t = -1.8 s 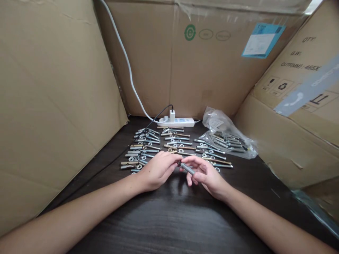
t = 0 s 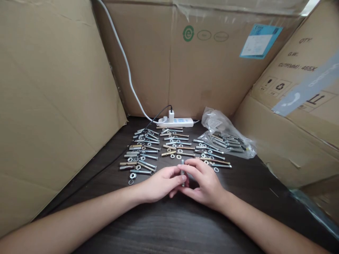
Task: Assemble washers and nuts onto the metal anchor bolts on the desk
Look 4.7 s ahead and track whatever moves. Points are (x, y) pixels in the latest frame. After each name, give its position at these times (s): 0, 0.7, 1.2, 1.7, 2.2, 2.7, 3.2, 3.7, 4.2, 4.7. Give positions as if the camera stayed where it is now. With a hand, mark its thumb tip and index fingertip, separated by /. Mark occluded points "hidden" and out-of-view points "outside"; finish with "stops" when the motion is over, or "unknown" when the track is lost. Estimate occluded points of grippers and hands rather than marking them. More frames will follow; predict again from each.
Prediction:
silver sleeved anchor bolt: (183, 173) (175, 167) (176, 169) (179, 167) (179, 170) (178, 172) (177, 172) (177, 175) (177, 175) (178, 178)
silver hex nut: (186, 164) (186, 164) (188, 165) (190, 167) (185, 170) (185, 172) (188, 172) (185, 174) (185, 175) (186, 178)
left hand: (189, 178)/(187, 184) (175, 156)/(181, 173) (180, 162)/(187, 166) (182, 166)/(181, 171) (186, 172)/(183, 178) (185, 174)/(186, 179) (185, 173)/(186, 178) (184, 177)/(183, 182) (185, 178)/(181, 182) (183, 184)/(183, 183)
right hand: (181, 185)/(178, 168) (189, 170)/(186, 160) (188, 171)/(186, 170) (193, 170)/(189, 165) (189, 175)/(184, 168) (189, 177)/(183, 170) (190, 178)/(184, 171) (188, 174)/(189, 178) (188, 179)/(185, 176) (189, 182)/(188, 178)

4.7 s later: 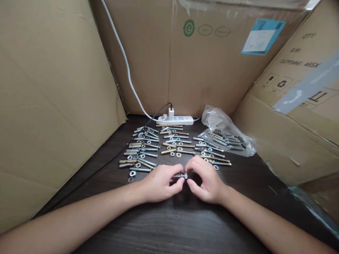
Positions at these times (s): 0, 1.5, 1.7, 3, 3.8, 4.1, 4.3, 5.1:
silver hex nut: (186, 176) (184, 173) (184, 173) (183, 172) (182, 172) (181, 172) (180, 170) (184, 176)
left hand: (183, 181)/(183, 181) (182, 179)/(181, 180) (182, 179)/(181, 180) (181, 178)/(181, 180) (180, 179)/(179, 181) (179, 178)/(178, 180) (178, 176)/(179, 179) (180, 182)/(179, 183)
right hand: (189, 180)/(188, 176) (186, 176)/(186, 176) (186, 175)/(188, 178) (185, 173)/(186, 175) (185, 177)/(185, 177) (187, 177)/(180, 171) (187, 175)/(179, 169) (184, 179)/(185, 179)

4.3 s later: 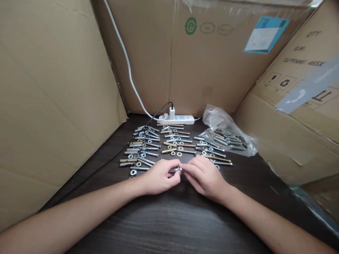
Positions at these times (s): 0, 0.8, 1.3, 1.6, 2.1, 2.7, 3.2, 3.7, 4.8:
silver hex nut: (181, 169) (184, 176) (183, 172) (184, 174) (182, 170) (182, 173) stops
right hand: (187, 174)/(180, 168) (185, 178)/(186, 178) (186, 177)/(184, 175) (186, 178)/(186, 178) (186, 176)/(183, 171) (186, 174)/(187, 177) (185, 178)/(186, 180) (184, 176)/(189, 184) (184, 177)/(187, 180)

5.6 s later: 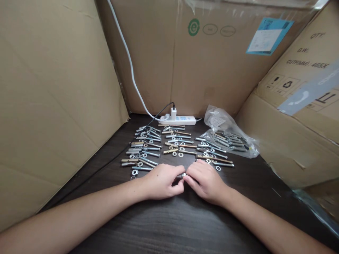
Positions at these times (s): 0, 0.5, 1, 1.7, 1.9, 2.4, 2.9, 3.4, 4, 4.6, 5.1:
silver sleeved anchor bolt: (180, 176) (180, 176) (180, 177) (180, 175) (180, 176) (180, 178) (180, 177) (180, 178) (181, 172) (188, 164) (186, 161)
silver hex nut: (184, 176) (185, 175) (184, 177) (184, 175) (184, 175) (183, 178) (184, 176) (183, 177) (186, 174) (196, 164) (187, 156)
left hand: (181, 183)/(178, 183) (181, 182)/(178, 183) (182, 183)/(179, 183) (182, 183)/(179, 183) (182, 183)/(179, 183) (181, 183)/(178, 184) (182, 184)/(178, 184) (182, 184)/(178, 184) (182, 176)/(186, 172) (181, 158)/(175, 168) (186, 173)/(189, 174)
right hand: (186, 177)/(191, 183) (189, 180)/(192, 183) (187, 177)/(191, 182) (185, 177)/(190, 182) (186, 181)/(191, 183) (187, 176)/(190, 183) (186, 179)/(191, 184) (186, 178)/(190, 184) (187, 178)/(187, 176) (196, 167)/(196, 167) (185, 168)/(187, 171)

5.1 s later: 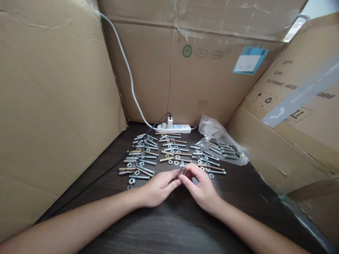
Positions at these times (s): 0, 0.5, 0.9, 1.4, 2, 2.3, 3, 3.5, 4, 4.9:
silver sleeved anchor bolt: (182, 170) (225, 149) hidden hidden hidden hidden hidden hidden hidden hidden
bare silver anchor bolt: (217, 172) (217, 172) (217, 172) (217, 172) (217, 172) (212, 172) (206, 172) (201, 173) (201, 172) (190, 166)
silver anchor sleeve: hidden (197, 169) (197, 169) (197, 169) (197, 169) (197, 169) (197, 169) (191, 167) (191, 166) (186, 163)
left hand: (181, 181)/(184, 182) (176, 186)/(180, 193) (176, 187)/(180, 193) (176, 188)/(181, 190) (176, 195)/(181, 197) (177, 198)/(181, 198) (176, 196)/(181, 198) (175, 191)/(182, 191) stops
right hand: (180, 177)/(182, 179) (224, 147)/(221, 145) (215, 152)/(214, 151) (216, 149)/(217, 153) (224, 170)/(220, 172) (219, 173)/(217, 174) (214, 173)/(213, 174) (211, 175)/(210, 177) (209, 173)/(210, 174) (198, 168)/(197, 169)

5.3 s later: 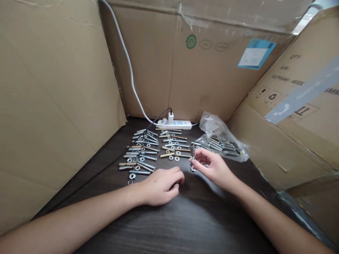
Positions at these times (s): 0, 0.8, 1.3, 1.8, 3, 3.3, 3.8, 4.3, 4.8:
bare silver anchor bolt: (193, 155) (180, 172) (180, 173) (183, 181) (180, 183) (178, 184) (177, 182) (175, 182) (178, 180)
silver anchor sleeve: (193, 152) (180, 175) (180, 175) (182, 182) (180, 186) stops
thin spring washer: hidden hidden (206, 172) (186, 170) (181, 178) hidden hidden hidden hidden
flat silver washer: (201, 164) (201, 164) (201, 164) hidden (181, 178) (179, 184) (176, 181) (174, 181) (178, 179)
silver hex nut: (193, 169) (193, 169) (193, 169) (193, 169) (193, 169) (193, 169) (193, 169) (193, 169) (203, 158)
left hand: (176, 187)/(183, 186) (185, 184)/(180, 190) (185, 184)/(176, 190) (185, 191)/(175, 193) (183, 190)/(176, 193) (183, 193)/(180, 194) (184, 190)/(174, 194) stops
right hand: (192, 162)/(193, 161) (195, 169)/(193, 171) (210, 173)/(208, 173) (187, 173)/(187, 173) (182, 179)/(180, 179) (180, 188)/(178, 186) (205, 155)/(200, 152) (195, 171)/(193, 170) (207, 163)/(203, 157)

